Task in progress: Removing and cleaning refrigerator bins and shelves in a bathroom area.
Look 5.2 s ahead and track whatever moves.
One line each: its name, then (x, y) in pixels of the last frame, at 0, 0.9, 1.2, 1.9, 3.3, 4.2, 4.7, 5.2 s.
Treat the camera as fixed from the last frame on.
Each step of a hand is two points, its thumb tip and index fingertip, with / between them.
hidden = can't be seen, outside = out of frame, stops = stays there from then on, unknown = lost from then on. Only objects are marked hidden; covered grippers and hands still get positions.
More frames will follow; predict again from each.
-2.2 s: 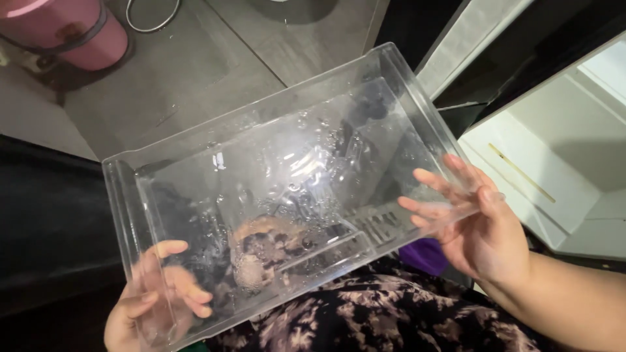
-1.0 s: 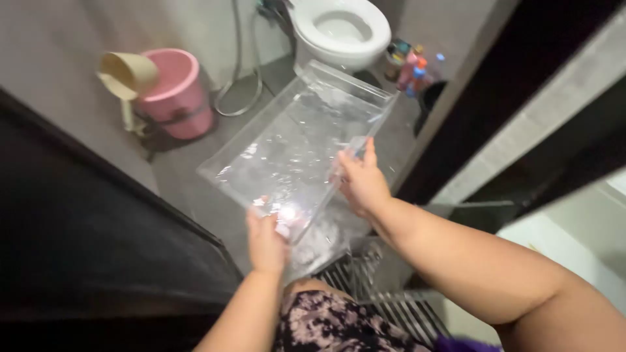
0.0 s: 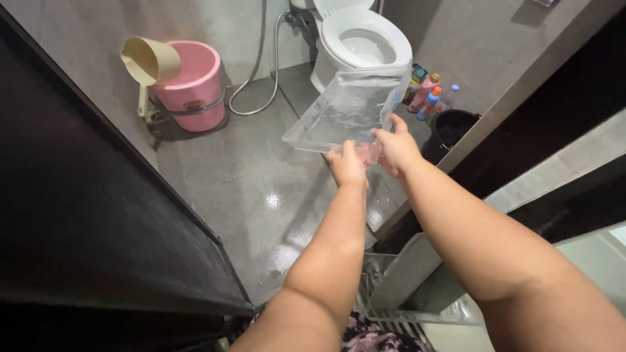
clear plastic chiller tray: (350, 112) (358, 87) (355, 87) (350, 92) (340, 83) (350, 107) (414, 115) outside
left hand: (349, 142)/(338, 146) (352, 155)/(367, 153) (349, 159)/(374, 154) (360, 163)/(377, 161) (339, 162)/(334, 156) (354, 171)/(353, 156) (307, 162)/(342, 151) unknown
right hand: (373, 133)/(391, 115) (349, 151)/(360, 113) (349, 160)/(359, 126) (348, 174)/(354, 143) (355, 179)/(372, 144) (388, 190)/(475, 99) (470, 196)/(554, 156) outside

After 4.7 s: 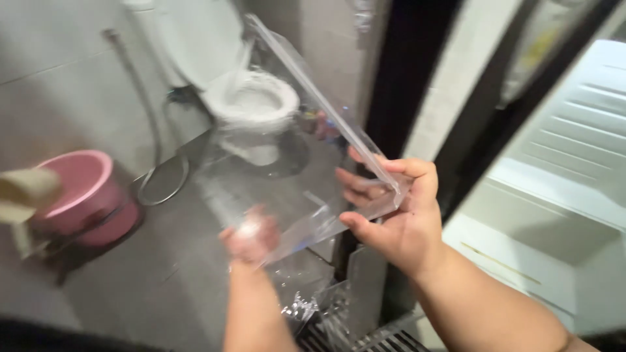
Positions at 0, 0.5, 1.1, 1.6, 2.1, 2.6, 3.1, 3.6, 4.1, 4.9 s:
clear plastic chiller tray: (293, 161) (470, 185) outside outside outside outside outside outside outside outside
right hand: (344, 225)/(383, 170) outside outside outside outside outside outside outside outside outside

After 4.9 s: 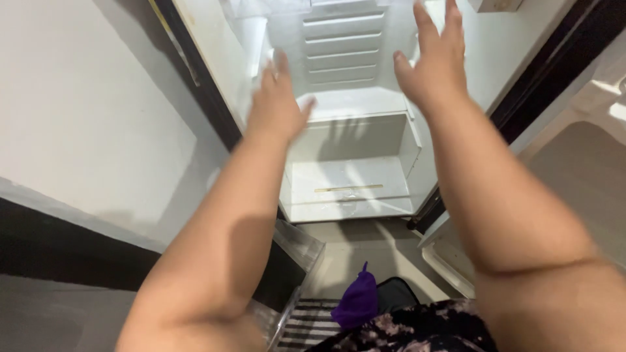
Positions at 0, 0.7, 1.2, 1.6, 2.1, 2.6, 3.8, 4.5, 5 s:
deep clear plastic refrigerator bin: (281, 288) (281, 288) (281, 288) (271, 301) (264, 304) (269, 305) (254, 332) (245, 339) (241, 347)
stack of clear shelves with dark panel: (272, 269) (272, 269) (272, 269) (272, 269) (272, 269) (236, 281) (234, 289) (245, 283) (261, 273)
left hand: (314, 107)/(278, 58) (269, 274)/(258, 257) (268, 300)/(262, 284) (284, 336)/(279, 325) (257, 346)/(249, 344) (213, 342)/(191, 338) outside/(189, 351) outside outside
right hand: (396, 63)/(415, 14) (332, 241)/(333, 232) (342, 244)/(344, 233) (347, 262)/(343, 243) (326, 249)/(335, 234) (330, 246)/(335, 244) (333, 292)/(336, 291) (321, 269)/(326, 256) (346, 283)/(328, 264)

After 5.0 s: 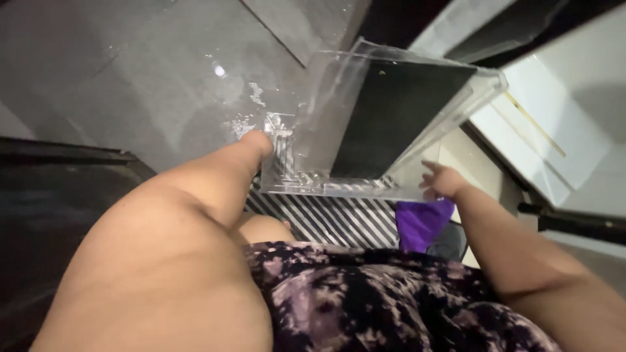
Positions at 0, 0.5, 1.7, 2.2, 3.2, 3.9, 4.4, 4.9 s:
deep clear plastic refrigerator bin: (347, 164) (314, 156) (367, 145) stops
stack of clear shelves with dark panel: (381, 117) (347, 108) (360, 111) (358, 115) (339, 188) (346, 156) (332, 184) (328, 188)
left hand: (268, 145)/(265, 145) (234, 130)/(235, 130) (280, 122)/(280, 70) (308, 109)/(302, 96) (249, 187)/(279, 166) (279, 133)/(283, 134) (254, 172)/(275, 157) (264, 188)/(273, 170)
right hand: (425, 191)/(421, 162) (389, 189)/(390, 173) (408, 159)/(438, 137) (406, 139)/(417, 131) (388, 192)/(385, 183) (398, 179)/(390, 170) (389, 197)/(376, 184) (390, 206)/(369, 193)

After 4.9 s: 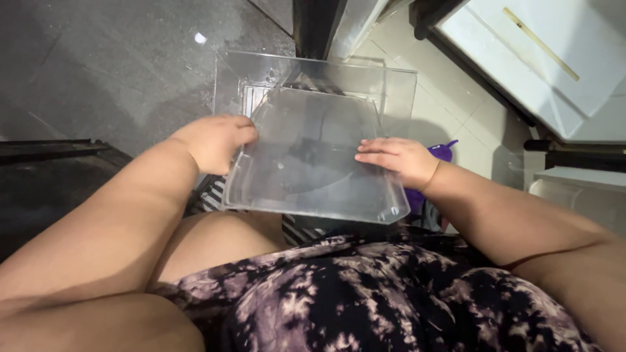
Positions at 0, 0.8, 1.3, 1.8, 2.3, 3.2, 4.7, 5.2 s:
deep clear plastic refrigerator bin: (313, 103) (313, 103) (313, 103) (317, 122) (316, 126) (375, 137) (624, 285) hidden
stack of clear shelves with dark panel: (315, 156) (329, 86) (324, 72) (326, 76) (321, 69) (383, 56) (446, 140) (405, 128)
left hand: (242, 166)/(249, 145) (246, 69)/(254, 60) (245, 73)/(249, 54) (240, 107)/(218, 96) (225, 115)/(225, 101) (250, 121)/(247, 103) (270, 143)/(271, 111) (122, 183)/(123, 138)
right hand: (384, 167)/(359, 157) (385, 115)/(381, 83) (386, 100)/(387, 80) (397, 120)/(407, 107) (402, 149)/(408, 111) (460, 156)/(463, 109) (549, 252)/(565, 192) outside

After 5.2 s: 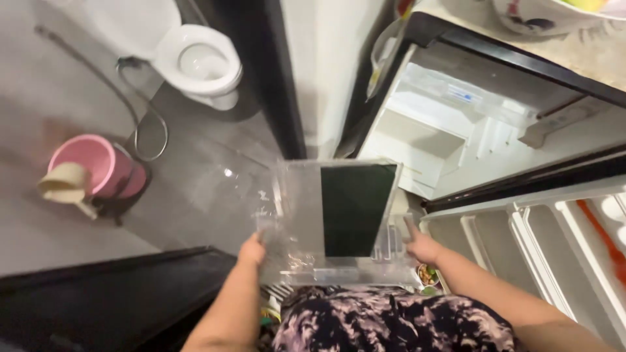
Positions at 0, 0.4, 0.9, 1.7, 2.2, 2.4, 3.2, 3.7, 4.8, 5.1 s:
deep clear plastic refrigerator bin: (337, 252) (289, 233) (244, 225) (222, 218) (209, 217) (203, 216) (202, 159) (120, 170) (12, 257) outside
stack of clear shelves with dark panel: (335, 210) (283, 189) (234, 183) (221, 176) (191, 164) (174, 164) (199, 106) (139, 117) (28, 215) (15, 212)
left hand: (265, 239)/(262, 228) (214, 217)/(214, 203) (165, 230)/(167, 210) (147, 214)/(143, 203) (140, 228)/(136, 216) (131, 229)/(127, 219) (132, 157)/(132, 148) (58, 153)/(65, 144) outside outside
right hand: (407, 250)/(406, 218) (357, 235)/(358, 202) (314, 209)/(315, 187) (291, 201)/(296, 184) (268, 176)/(264, 149) (265, 170)/(258, 143) (260, 140)/(267, 110) (172, 170)/(182, 139) (53, 258)/(67, 229) (48, 252)/(57, 226)

